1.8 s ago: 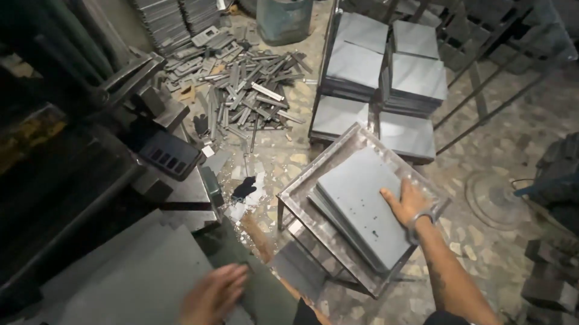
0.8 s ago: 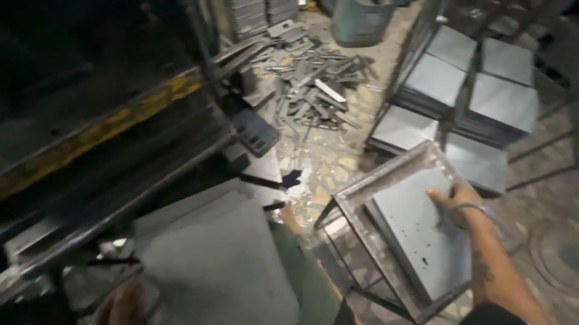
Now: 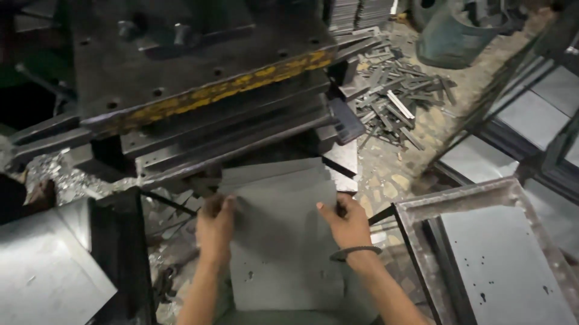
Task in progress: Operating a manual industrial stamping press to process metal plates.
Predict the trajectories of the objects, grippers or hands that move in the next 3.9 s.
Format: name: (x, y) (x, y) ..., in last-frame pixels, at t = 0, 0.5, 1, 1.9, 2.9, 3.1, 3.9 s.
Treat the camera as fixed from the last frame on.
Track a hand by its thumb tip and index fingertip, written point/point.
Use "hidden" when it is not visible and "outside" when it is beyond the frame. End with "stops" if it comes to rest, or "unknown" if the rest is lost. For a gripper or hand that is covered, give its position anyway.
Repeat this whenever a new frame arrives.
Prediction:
stack of punched metal plates: (282, 246) (275, 259) (273, 271) (300, 217) (463, 258) (464, 264) (478, 266)
left hand: (227, 202)/(232, 204) (230, 236)/(218, 226) (240, 262)/(231, 257) (238, 254)/(214, 249) (333, 223)/(334, 225) (260, 221)/(265, 227) (260, 254)/(268, 255)
right hand: (323, 209)/(326, 201) (337, 235)/(352, 234) (324, 251)/(333, 251) (327, 232)/(338, 217) (488, 242)/(512, 251) (504, 256)/(537, 269) (511, 314)/(509, 319)

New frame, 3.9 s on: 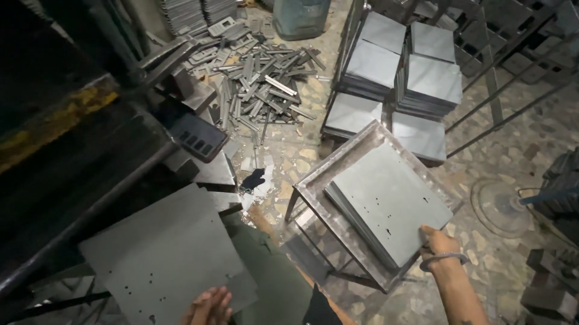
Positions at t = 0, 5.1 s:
left hand: (203, 300)/(214, 294) outside
right hand: (427, 228)/(427, 232) (267, 293)/(262, 296)

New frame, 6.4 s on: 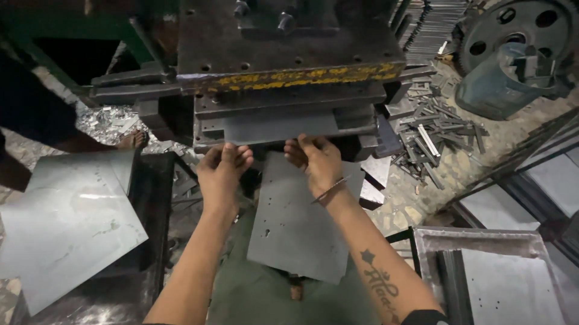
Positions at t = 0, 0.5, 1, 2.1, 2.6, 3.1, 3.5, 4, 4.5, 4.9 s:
gray metal plate: (280, 128) (286, 126) (288, 127) (272, 210) (272, 210) (296, 227) (290, 231) stops
gray metal plate: (68, 235) (68, 235) (68, 235) (68, 235) (76, 230) (124, 228) (203, 189) (277, 145) (274, 131) (287, 130)
left hand: (226, 145)/(235, 147) (234, 146)/(244, 148) (236, 142)/(248, 145) (234, 245)/(223, 221) (48, 279)/(30, 294) (63, 324)/(79, 307) (159, 257)/(171, 245) (223, 163)/(227, 161) (222, 150)/(226, 151) (237, 146)/(242, 147)

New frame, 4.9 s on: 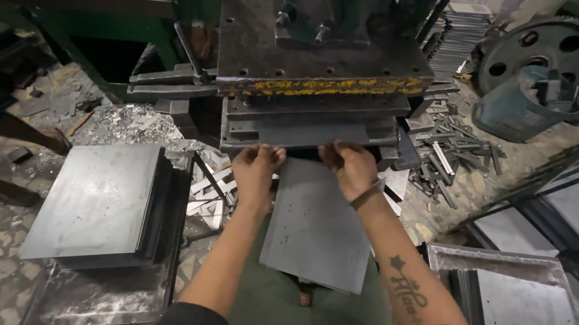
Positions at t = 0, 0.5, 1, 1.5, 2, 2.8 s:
gray metal plate: (312, 134) (314, 131) (314, 136) (323, 193) (333, 223) (336, 216)
gray metal plate: (95, 200) (95, 200) (95, 200) (95, 200) (95, 200) (78, 214)
left hand: (264, 145)/(268, 146) (266, 144)/(266, 144) (265, 142)/(269, 141) (269, 249)/(271, 226) (240, 224)/(234, 195) (125, 251)/(114, 223)
right hand: (337, 141)/(336, 142) (339, 140)/(340, 141) (339, 138)/(339, 142) (345, 264)/(332, 267) (347, 293)/(335, 294) (326, 280)/(316, 286)

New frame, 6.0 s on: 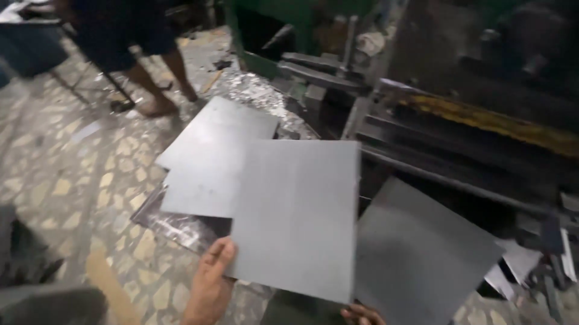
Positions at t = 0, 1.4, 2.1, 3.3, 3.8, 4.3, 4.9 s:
gray metal plate: (297, 217) (451, 166) (457, 168) (403, 261) (407, 263) (411, 266) (426, 272)
gray metal plate: (206, 176) (206, 176) (206, 176) (206, 176) (193, 184) (280, 194) (446, 174)
left hand: (231, 250)/(240, 245) (395, 156)/(393, 159) (404, 154)/(404, 160) (313, 205)/(310, 188) (152, 195)/(149, 223) (223, 200)/(222, 197) (384, 162)/(370, 165)
right hand: (364, 316)/(355, 307) (469, 179)/(461, 185) (477, 174)/(475, 185) outside unknown

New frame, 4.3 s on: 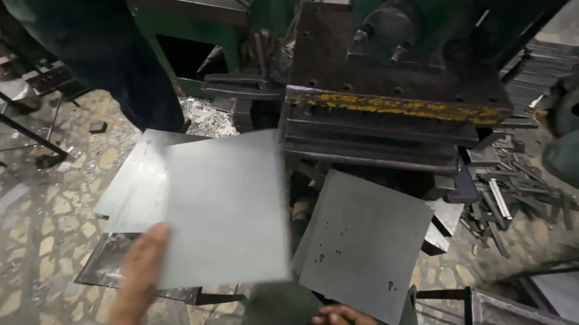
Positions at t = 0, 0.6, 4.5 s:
gray metal plate: (226, 209) (367, 155) hidden
gray metal plate: (140, 194) (140, 194) (328, 189)
left hand: (163, 230)/(167, 228) (305, 157)/(301, 162) (274, 222)/(284, 211)
right hand: (335, 313)/(324, 312) (381, 175)/(372, 179) unknown

